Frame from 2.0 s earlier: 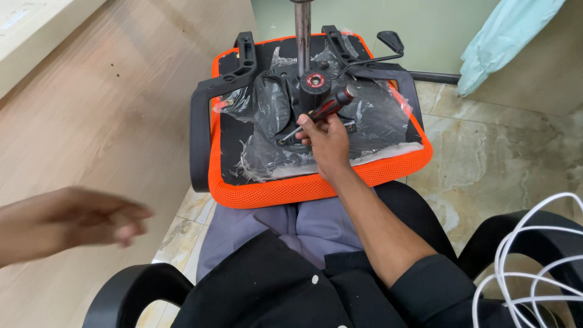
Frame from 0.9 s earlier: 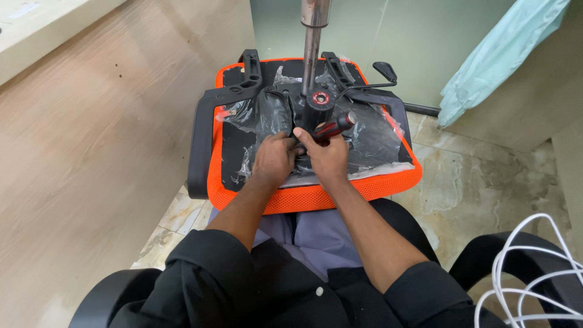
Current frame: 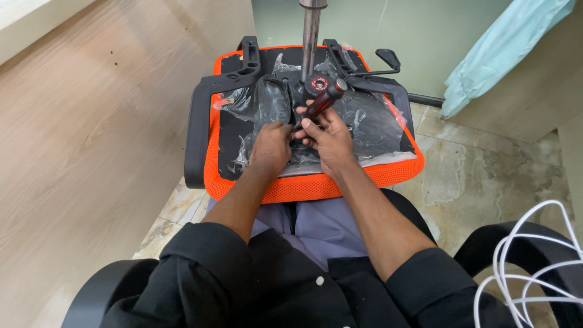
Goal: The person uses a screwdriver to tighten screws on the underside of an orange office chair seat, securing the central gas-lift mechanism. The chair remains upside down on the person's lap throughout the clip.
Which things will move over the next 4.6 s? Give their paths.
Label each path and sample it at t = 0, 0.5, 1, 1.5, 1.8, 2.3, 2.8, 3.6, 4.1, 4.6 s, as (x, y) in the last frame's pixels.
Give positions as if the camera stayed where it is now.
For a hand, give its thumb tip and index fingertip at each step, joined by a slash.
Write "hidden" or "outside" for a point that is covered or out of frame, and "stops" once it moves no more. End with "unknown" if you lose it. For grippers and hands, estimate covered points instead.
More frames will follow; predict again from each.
red and black screwdriver: (316, 108) (322, 111) (323, 111) (323, 118) (323, 120) (322, 125) (321, 125) (323, 123) (320, 111) (317, 112)
right hand: (305, 123)/(310, 106) (309, 125)/(316, 109) (310, 124)/(316, 108) (310, 130)/(314, 112) (299, 124)/(308, 124) (298, 128)/(312, 128) (308, 132)/(311, 117) (306, 132)/(307, 121) (300, 123)/(310, 113) (306, 126)/(308, 109)

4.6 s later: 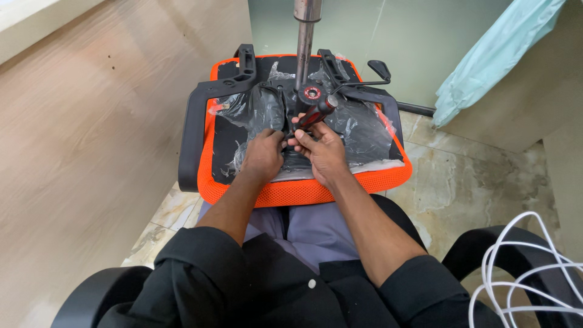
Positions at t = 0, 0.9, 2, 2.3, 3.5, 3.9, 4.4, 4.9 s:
right hand: (298, 133)/(300, 116) (294, 132)/(302, 121) (302, 129)/(308, 117) (301, 131)/(307, 117) (305, 129)/(308, 118) (310, 131)/(312, 117) (301, 131)/(308, 121) (310, 124)/(320, 103)

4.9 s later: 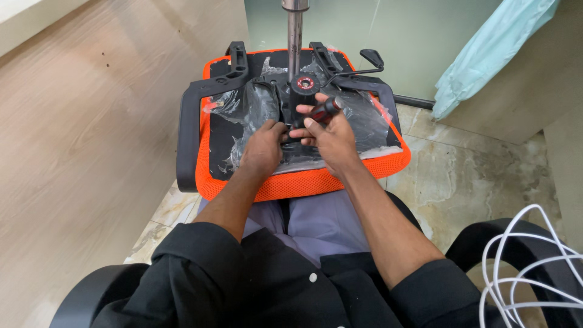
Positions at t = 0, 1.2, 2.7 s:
red and black screwdriver: (313, 116) (289, 119) (292, 112)
right hand: (308, 119)/(317, 98) (281, 112)/(299, 102) (289, 116)/(295, 101)

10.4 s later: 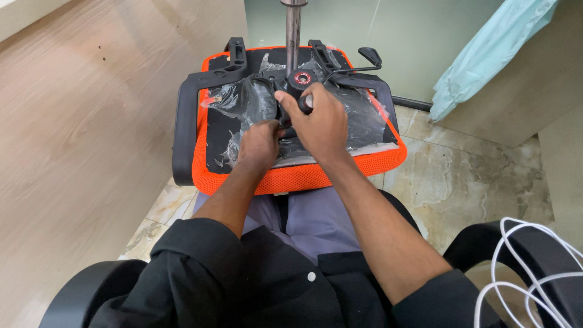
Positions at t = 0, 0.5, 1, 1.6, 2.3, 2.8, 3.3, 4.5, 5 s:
right hand: (283, 104)/(303, 101) (295, 106)/(313, 94) (292, 115)/(302, 93) (289, 112)/(289, 91) (290, 115)/(299, 99) (286, 119)/(293, 99) (288, 121)/(290, 104) (279, 113)/(293, 106) (283, 110)/(300, 100)

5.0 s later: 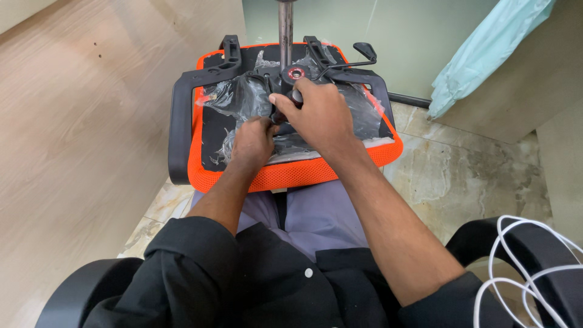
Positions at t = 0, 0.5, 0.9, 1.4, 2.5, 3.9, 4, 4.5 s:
right hand: (278, 107)/(295, 96) (272, 111)/(293, 107) (275, 109)/(297, 105) (277, 114)/(299, 103) (286, 112)/(292, 88) (280, 103)/(292, 91) (279, 107)/(284, 88) (275, 110)/(281, 93)

